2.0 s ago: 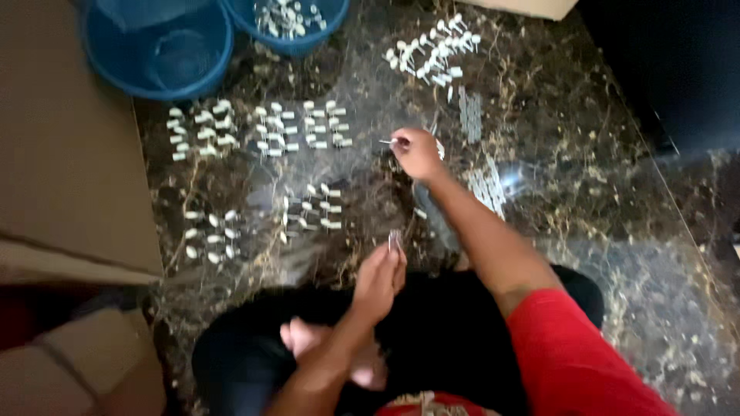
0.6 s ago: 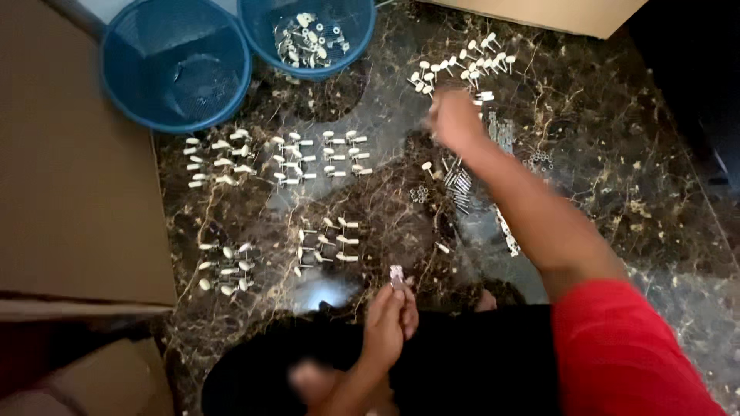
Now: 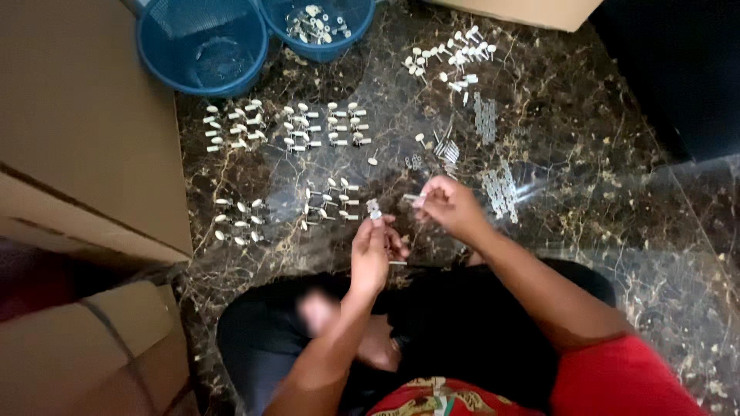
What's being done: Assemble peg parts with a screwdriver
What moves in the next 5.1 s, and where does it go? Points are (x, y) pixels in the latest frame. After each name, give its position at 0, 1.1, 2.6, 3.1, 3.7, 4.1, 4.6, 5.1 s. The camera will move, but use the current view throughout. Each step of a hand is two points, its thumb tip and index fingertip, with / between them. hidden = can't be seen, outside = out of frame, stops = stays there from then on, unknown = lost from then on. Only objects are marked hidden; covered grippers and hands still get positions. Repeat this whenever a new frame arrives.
metal tuner mounting plate: (375, 210) (399, 215) (404, 227) (393, 221) (382, 215) (386, 213) (395, 215) (394, 215)
tuning key with white knob: (414, 198) (427, 210) (408, 221) (403, 219) (397, 218) (400, 215) (408, 216) (407, 215)
left hand: (378, 221)/(393, 220) (396, 227)/(410, 230) (403, 230)/(411, 241) (402, 233)/(407, 225) (386, 226)/(395, 236) (387, 225)/(400, 230) (398, 226)/(411, 229) (397, 225)/(410, 226)
right hand: (422, 201)/(426, 193) (427, 211)/(425, 207) (406, 213)/(403, 223) (391, 232)/(379, 216) (455, 187)/(450, 184) (450, 206)/(451, 211) (461, 157)/(457, 158) (453, 176)/(455, 176)

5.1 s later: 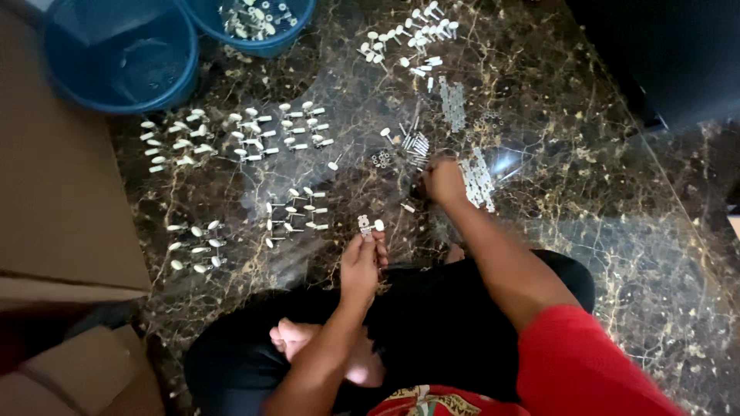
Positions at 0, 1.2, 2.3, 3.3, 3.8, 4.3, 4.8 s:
left hand: (369, 237)/(382, 236) (366, 238)/(372, 235) (372, 242)/(366, 219) (368, 241)/(371, 237) (368, 240)/(372, 238) (365, 241)/(368, 243) (367, 239)/(374, 239)
right hand: (424, 173)/(427, 173) (401, 208)/(407, 209) (379, 226)/(374, 223) (375, 222)/(376, 219) (375, 225)/(376, 215) (374, 231)/(376, 221) (373, 228)/(375, 225)

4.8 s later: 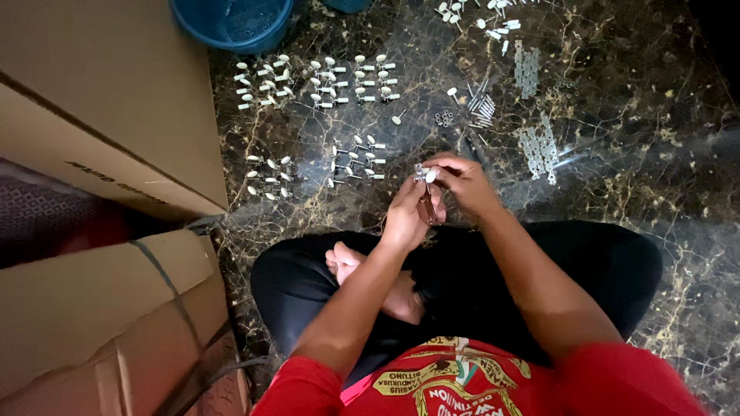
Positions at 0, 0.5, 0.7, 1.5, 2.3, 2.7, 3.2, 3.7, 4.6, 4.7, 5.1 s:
metal tuner mounting plate: (420, 173) (421, 177) (421, 178) (430, 188) (438, 189) (433, 197) (421, 188) (421, 191) (408, 185) stops
tuning key with white knob: (431, 176) (434, 181) (430, 180) hidden (427, 181) (422, 184) (415, 188) (409, 193) hidden hidden hidden
white tuner post: hidden hidden hidden (447, 163) (446, 184) (442, 191) (449, 197) (456, 202) hidden hidden hidden
left hand: (422, 180)/(429, 181) (422, 185)/(432, 182) (422, 184)/(432, 184) (425, 188)/(435, 194) (433, 194)/(444, 197) (413, 186)/(433, 202) (406, 182)/(420, 203) (414, 185)/(423, 200) (403, 180)/(420, 197) (401, 180)/(419, 197) (400, 176)/(427, 189)
right hand: (429, 170)/(431, 168) (430, 177)/(431, 170) (431, 179)/(431, 168) (452, 172)/(456, 174) (446, 182)/(442, 175) (441, 188)/(439, 185) (424, 203)/(422, 191) (433, 195)/(435, 184) (424, 217)/(430, 218) stops

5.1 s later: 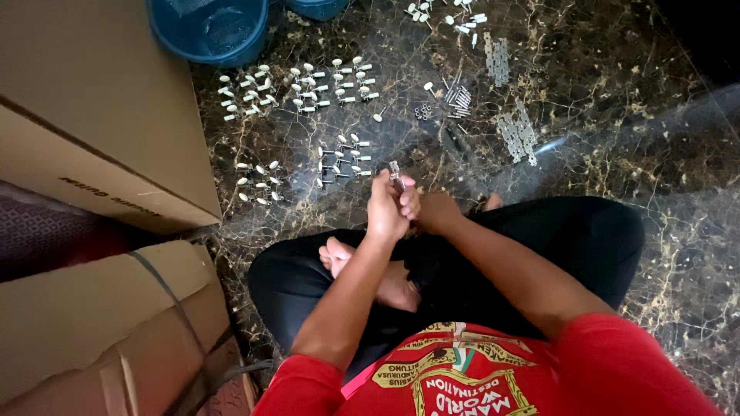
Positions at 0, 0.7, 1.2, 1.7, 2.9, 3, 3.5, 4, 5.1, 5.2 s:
metal tuner mounting plate: (395, 174) (399, 175) (414, 179) (425, 185) (420, 186) (416, 188) (414, 190) (415, 189) (414, 174) (413, 171)
tuning key with white knob: hidden (388, 183) (398, 185) (411, 186) (401, 192) (398, 192) (398, 193) (400, 194) (401, 179) (398, 176)
black-handled screwdriver: hidden (416, 194) (464, 206) (457, 209) (446, 219) (446, 216) (429, 218) (435, 217) hidden hidden
left hand: (385, 171)/(411, 181) (394, 177)/(413, 186) (411, 183)/(428, 192) (421, 183)/(427, 190) (414, 183)/(427, 204) (408, 188)/(423, 200) (399, 185)/(422, 191) (406, 190)/(427, 202) (417, 196)/(415, 183) (420, 186)/(428, 189)
right hand: (414, 216)/(423, 216) (408, 202)/(423, 213) (460, 179)/(452, 192) (452, 180)/(446, 188) (434, 192)/(428, 194) (436, 192)/(430, 193) (420, 192)/(416, 184) (425, 195)/(418, 180) (418, 180)/(418, 184) (418, 184)/(413, 192)

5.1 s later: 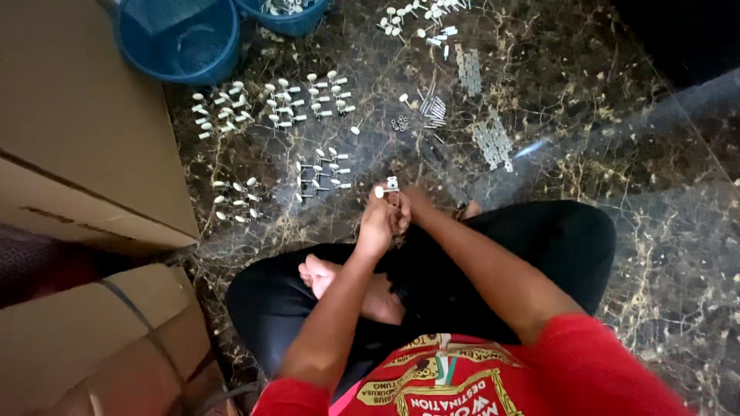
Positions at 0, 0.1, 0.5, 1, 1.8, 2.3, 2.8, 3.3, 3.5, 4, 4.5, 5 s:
metal tuner mounting plate: (392, 186) (389, 184) (375, 178) (391, 180) (403, 185) (395, 188) (366, 174) (330, 172) (332, 171) (336, 171) (358, 171) (359, 175)
tuning key with white knob: (379, 192) (376, 190) (362, 183) (378, 179) (391, 184) (382, 190) (353, 179) (319, 179) (320, 178) (325, 178) (345, 177) (348, 181)
white tuner post: hidden hidden hidden (431, 163) (406, 179) hidden hidden hidden hidden hidden hidden hidden
left hand: (396, 208)/(393, 195) (398, 199)/(406, 201) (382, 191)/(383, 184) (392, 189)/(399, 187) (402, 194)/(401, 188) (397, 196)/(399, 187) (371, 183)/(368, 170) (336, 178)/(347, 177) (338, 178)/(349, 175) (341, 179)/(353, 177) (361, 179)/(369, 176) (362, 184)/(364, 175)
right hand: (398, 190)/(398, 195) (398, 195)/(394, 202) (389, 208)/(394, 212) (430, 164)/(430, 156) (409, 175)/(410, 174) (399, 182)/(397, 178) (446, 139)/(445, 136) (424, 188)/(430, 198) (427, 206)/(432, 215) (405, 162)/(420, 173) (396, 131)/(397, 129) (392, 135)/(395, 140)

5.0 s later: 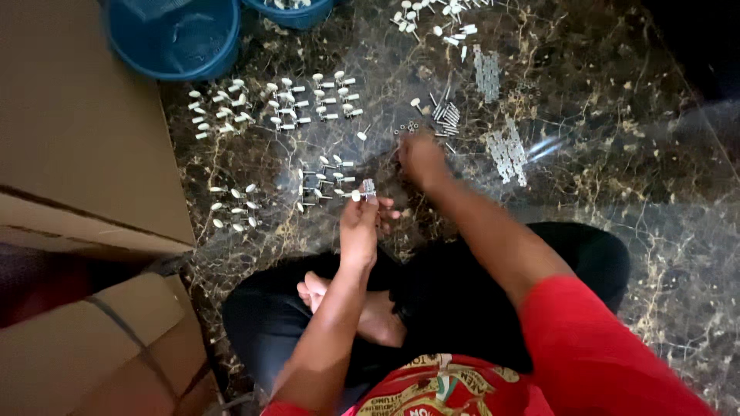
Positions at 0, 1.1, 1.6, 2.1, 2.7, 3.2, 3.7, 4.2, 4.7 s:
metal tuner mounting plate: (369, 191) (364, 187) (364, 188) (376, 189) (383, 188) (393, 196) stops
tuning key with white knob: (356, 196) (351, 193) (351, 193) (364, 194) (372, 192) (382, 196) stops
small metal gear: (397, 133) (398, 135) (409, 145) (409, 173) (398, 177) (396, 193) stops
left hand: (372, 201)/(374, 189) (370, 191)/(383, 195) (369, 195)/(380, 195) (381, 200)/(383, 188) (384, 200)/(380, 179) (393, 205)/(383, 181) (395, 204)/(382, 179) (394, 203)/(384, 176) (400, 205)/(399, 186)
right hand: (405, 145)/(407, 150) (399, 138)/(404, 139) (411, 141)/(414, 155) (410, 171)/(412, 169) (399, 182)/(395, 177) (399, 195)/(396, 191) (400, 192)/(398, 181) (397, 196)/(396, 184) (399, 198)/(396, 189)

